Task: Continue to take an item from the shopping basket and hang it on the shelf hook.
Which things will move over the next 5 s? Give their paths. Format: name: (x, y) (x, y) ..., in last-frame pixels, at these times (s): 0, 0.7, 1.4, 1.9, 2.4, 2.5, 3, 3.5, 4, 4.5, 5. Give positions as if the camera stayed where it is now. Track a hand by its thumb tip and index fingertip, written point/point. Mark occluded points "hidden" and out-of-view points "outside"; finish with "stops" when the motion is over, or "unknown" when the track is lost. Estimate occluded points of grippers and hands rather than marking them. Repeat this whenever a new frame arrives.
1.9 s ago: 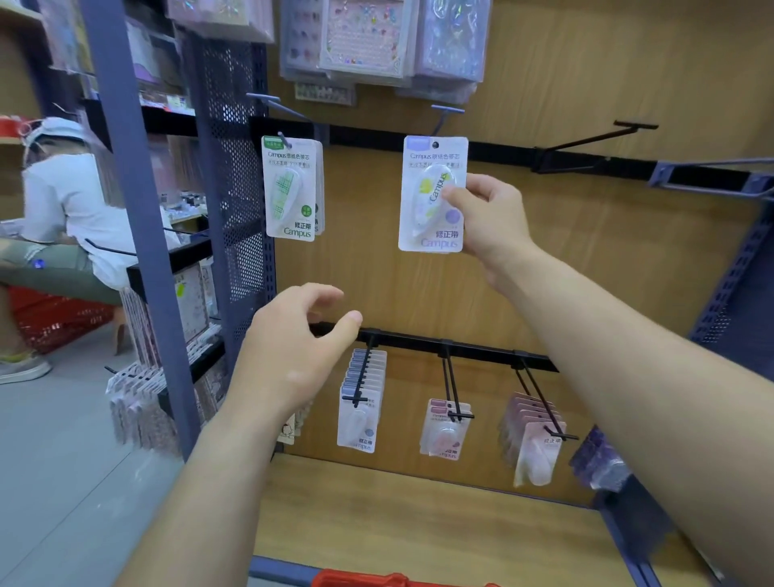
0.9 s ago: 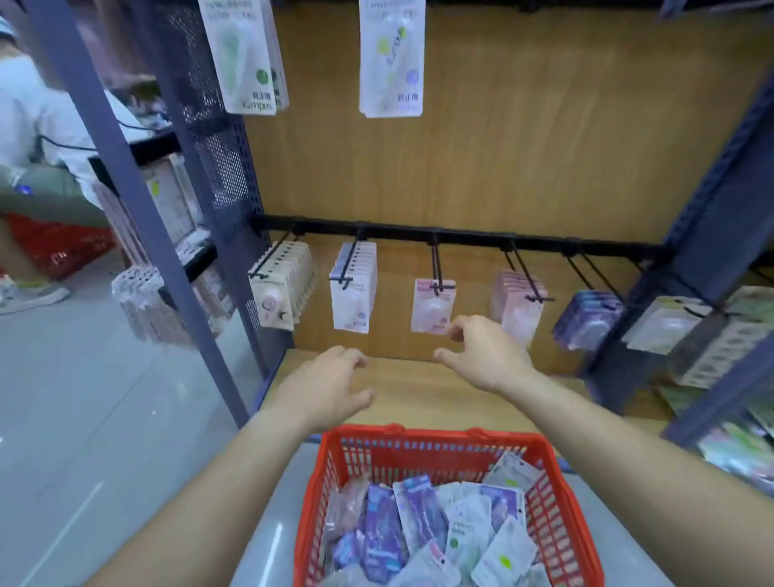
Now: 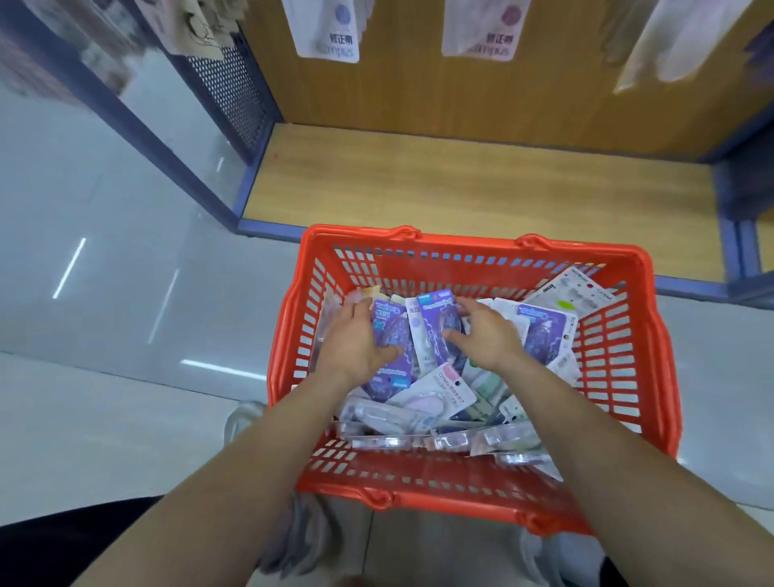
purple correction tape pack: (439, 324) (447, 311) (450, 338) (475, 341) (475, 336) (468, 335) (448, 334) (451, 333) (439, 328) (454, 334) (462, 314)
purple correction tape pack: (389, 333) (388, 333) (412, 324) (439, 326) (432, 319) (424, 319) (413, 329) (421, 320) (415, 311) (431, 312) (432, 292)
purple correction tape pack: (387, 380) (387, 380) (387, 380) (383, 369) (395, 338) (397, 336) (393, 327) (407, 311) (404, 302) (420, 307) (419, 283)
purple correction tape pack: (541, 332) (541, 332) (541, 332) (541, 332) (541, 332) (541, 332) (541, 332) (541, 332) (544, 328) (539, 326) (551, 308)
left hand: (399, 347)/(369, 303) (402, 320)/(386, 299) (412, 314)/(413, 309) (372, 369)/(371, 327) (398, 347)/(388, 323) (404, 334)/(390, 309) (395, 297)/(400, 299) (452, 350)/(423, 296) (441, 339)/(416, 295) (456, 347)/(430, 298) (467, 332)/(434, 276)
right hand: (442, 331)/(453, 303) (439, 312)/(444, 282) (444, 337)/(440, 317) (461, 336)/(460, 326) (464, 334)/(461, 327) (457, 333)/(451, 323) (437, 331)/(438, 313) (445, 322)/(443, 313) (546, 335)/(562, 316) (529, 336)/(545, 332) (550, 284)/(554, 275)

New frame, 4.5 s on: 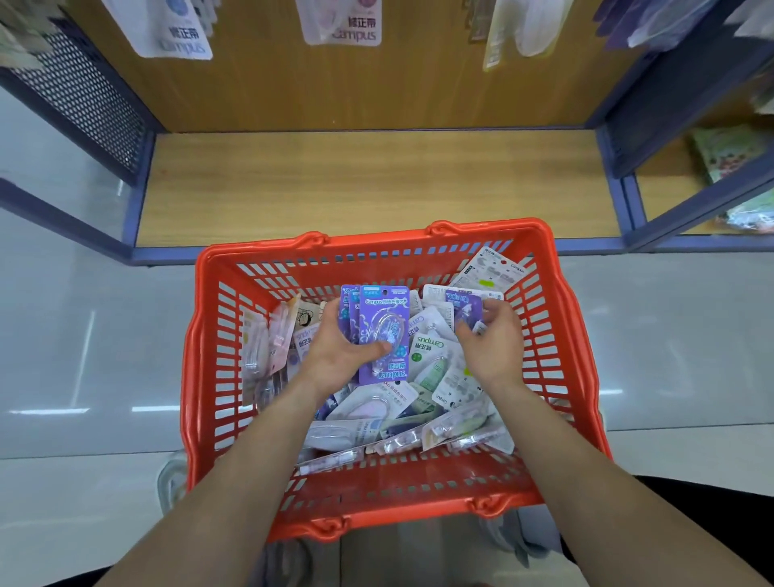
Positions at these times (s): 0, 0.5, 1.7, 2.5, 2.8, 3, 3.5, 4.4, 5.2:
purple correction tape pack: (383, 334) (380, 315) (368, 407) (125, 135) outside outside hidden hidden hidden
purple correction tape pack: (354, 317) (343, 298) (293, 343) outside hidden outside hidden hidden hidden
purple correction tape pack: (345, 312) (331, 291) (262, 356) hidden hidden hidden hidden hidden hidden
purple correction tape pack: (464, 310) (463, 296) (472, 349) (396, 83) hidden hidden hidden hidden hidden
left hand: (388, 347)/(354, 301) (390, 333)/(348, 281) (372, 415)/(312, 322) (121, 175)/outside unknown
right hand: (458, 320)/(472, 313) (462, 269)/(463, 260) (493, 291)/(517, 267) (434, 100)/(436, 42) outside outside unknown

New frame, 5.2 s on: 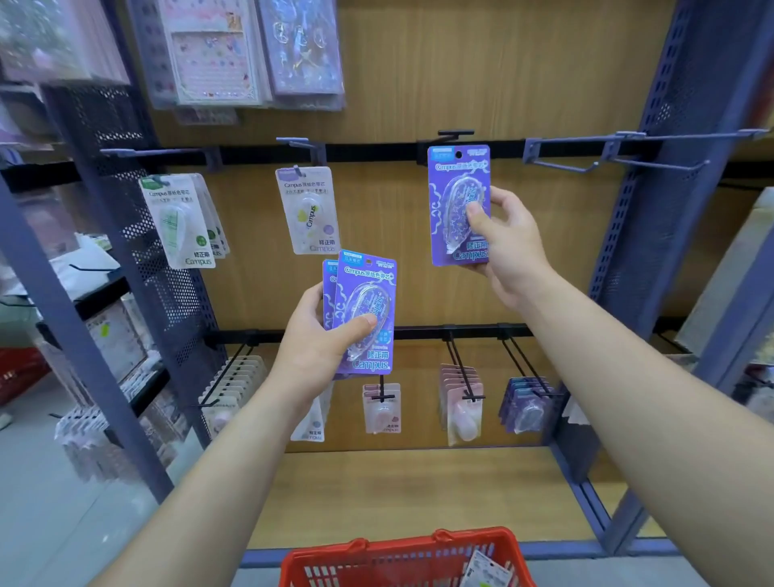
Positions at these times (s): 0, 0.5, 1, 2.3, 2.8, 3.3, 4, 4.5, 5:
purple correction tape pack: (365, 312) (480, 466) (498, 474) (529, 467) (545, 431) (536, 407) hidden hidden hidden
purple correction tape pack: (330, 297) (468, 451) (495, 460) (516, 462) (508, 466) (519, 458) (557, 433) (558, 406) (558, 406)
purple correction tape pack: hidden hidden hidden hidden hidden (474, 436) (500, 450) (534, 436) (545, 453)
purple correction tape pack: (460, 205) (565, 472) (548, 434) (544, 409) hidden hidden hidden hidden hidden
left hand: (375, 314)/(349, 286) (485, 480)/(462, 448) (505, 483)/(481, 458) (522, 466)/(504, 453) (491, 454)/(477, 439) (502, 448)/(480, 432) (501, 451)/(494, 431) (536, 439)/(524, 422) (548, 457)/(544, 435)
right hand: (467, 202)/(473, 195) (569, 473)/(571, 469) (551, 432)/(552, 429) (531, 459)/(537, 470) (548, 424)/(551, 430) (544, 422)/(542, 427) (547, 422)/(546, 408) (559, 435)/(569, 427) (558, 440)/(554, 413)

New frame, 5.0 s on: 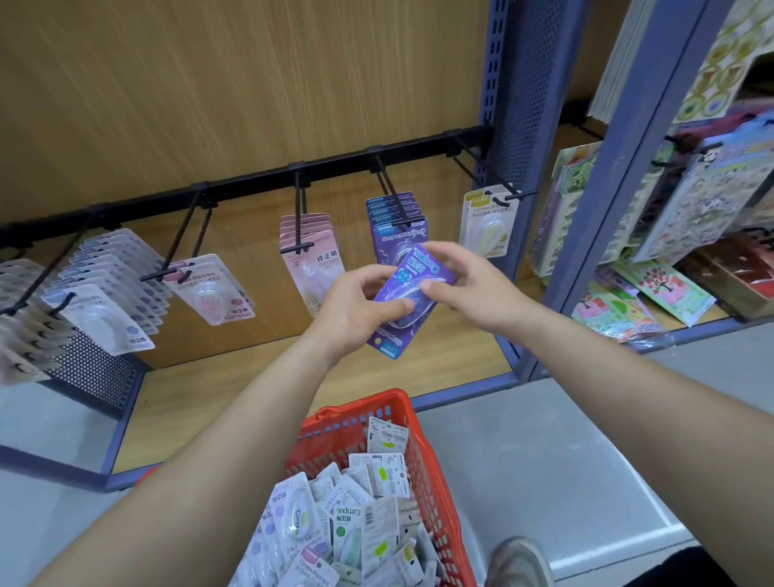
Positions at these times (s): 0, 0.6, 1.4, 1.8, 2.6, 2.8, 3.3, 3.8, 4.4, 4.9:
purple correction tape pack: (408, 300) (416, 282) (404, 270) (401, 264) (400, 256) stops
white and lilac correction tape pack: hidden hidden hidden hidden hidden hidden (257, 552) (260, 555) (255, 513) (252, 520)
left hand: (409, 305)/(406, 279) (405, 280)/(366, 256) (407, 261)/(398, 252) (398, 255)/(386, 251) (262, 559)/(250, 539) (257, 566)/(241, 533) (254, 538)/(250, 503) (258, 546)/(254, 507) (249, 504)/(240, 479) (248, 498)/(252, 490)
right hand: (419, 281)/(419, 247) (431, 296)/(448, 287) (427, 320)/(441, 312) (426, 326)/(441, 316) (346, 514)/(359, 487) (320, 524)/(327, 492) (276, 517)/(298, 472) (280, 527)/(294, 489) (278, 516)/(296, 463) (275, 505)/(281, 478)

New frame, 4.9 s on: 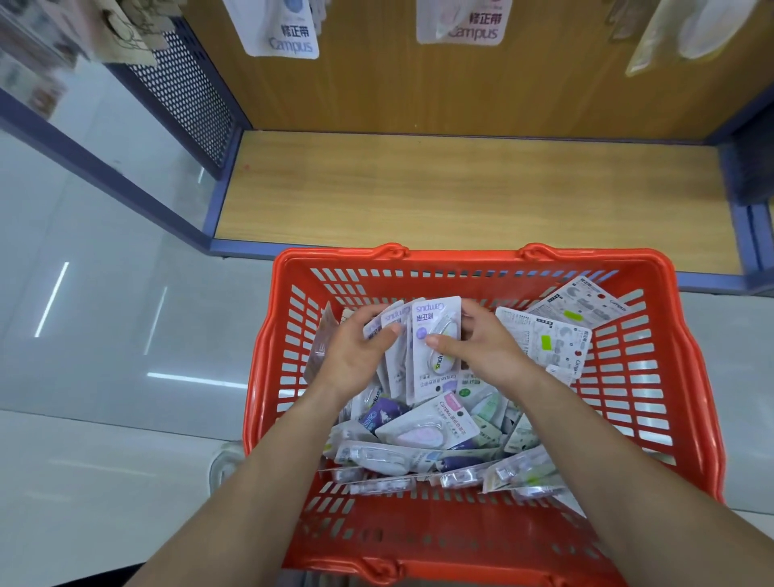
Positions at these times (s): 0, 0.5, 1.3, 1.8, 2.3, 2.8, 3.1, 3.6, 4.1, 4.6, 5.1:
white and lilac correction tape pack: (435, 347) (440, 364) outside outside outside outside outside outside hidden hidden hidden
white and lilac correction tape pack: (395, 345) (382, 355) (391, 416) (408, 428) (412, 373) (431, 456) (395, 396) (424, 402) (337, 240) (399, 323) (283, 278)
left hand: (396, 321)/(395, 311) (413, 333)/(410, 313) (407, 390)/(383, 360) (432, 458)/(403, 375) (421, 409)/(393, 368) (456, 509)/(444, 423) (406, 437)/(422, 393) (457, 455)/(406, 338) (370, 294)/(303, 172) (462, 416)/(386, 246) (356, 359)/(246, 158)
right hand: (426, 339)/(431, 310) (426, 314)/(428, 297) (479, 423)/(468, 366) (493, 404)/(510, 361) (531, 381)/(532, 358) (519, 369)/(525, 346) (542, 359)/(560, 304) (478, 411)/(485, 357) (650, 423)/(681, 297) (739, 559)/outside unknown

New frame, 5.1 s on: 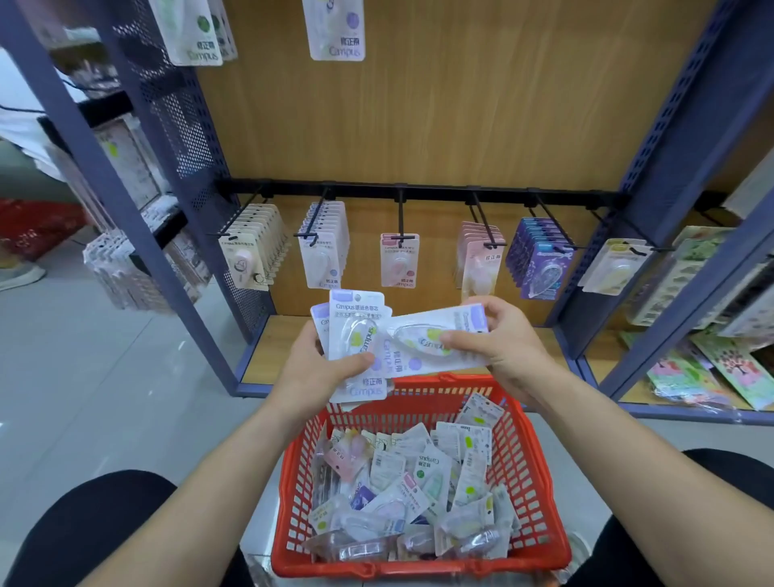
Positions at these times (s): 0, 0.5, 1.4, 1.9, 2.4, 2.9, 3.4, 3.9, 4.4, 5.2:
white and lilac correction tape pack: (432, 340) (346, 179) outside outside outside hidden hidden hidden hidden hidden
white and lilac correction tape pack: (358, 345) (299, 266) (228, 66) (244, 71) (222, 49) (217, 38) (237, 20) (339, 7) (400, 30) (400, 44)
white and lilac correction tape pack: hidden hidden hidden hidden (248, 124) (242, 112) (251, 97) (275, 30) outside outside
left hand: (372, 359)/(352, 324) (314, 271)/(304, 246) (240, 75)/(220, 42) (257, 73)/(239, 59) (229, 53)/(217, 38) (233, 41)/(217, 27) (254, 28)/(234, 14) (288, 25)/(282, 10) outside outside
right hand: (436, 343)/(455, 313) (372, 221)/(406, 193) outside (269, 79)/(285, 75) (312, 18)/(301, 21) outside outside/(339, 7) outside/(350, 10) (406, 15)/(411, 21) (406, 26)/(412, 35)

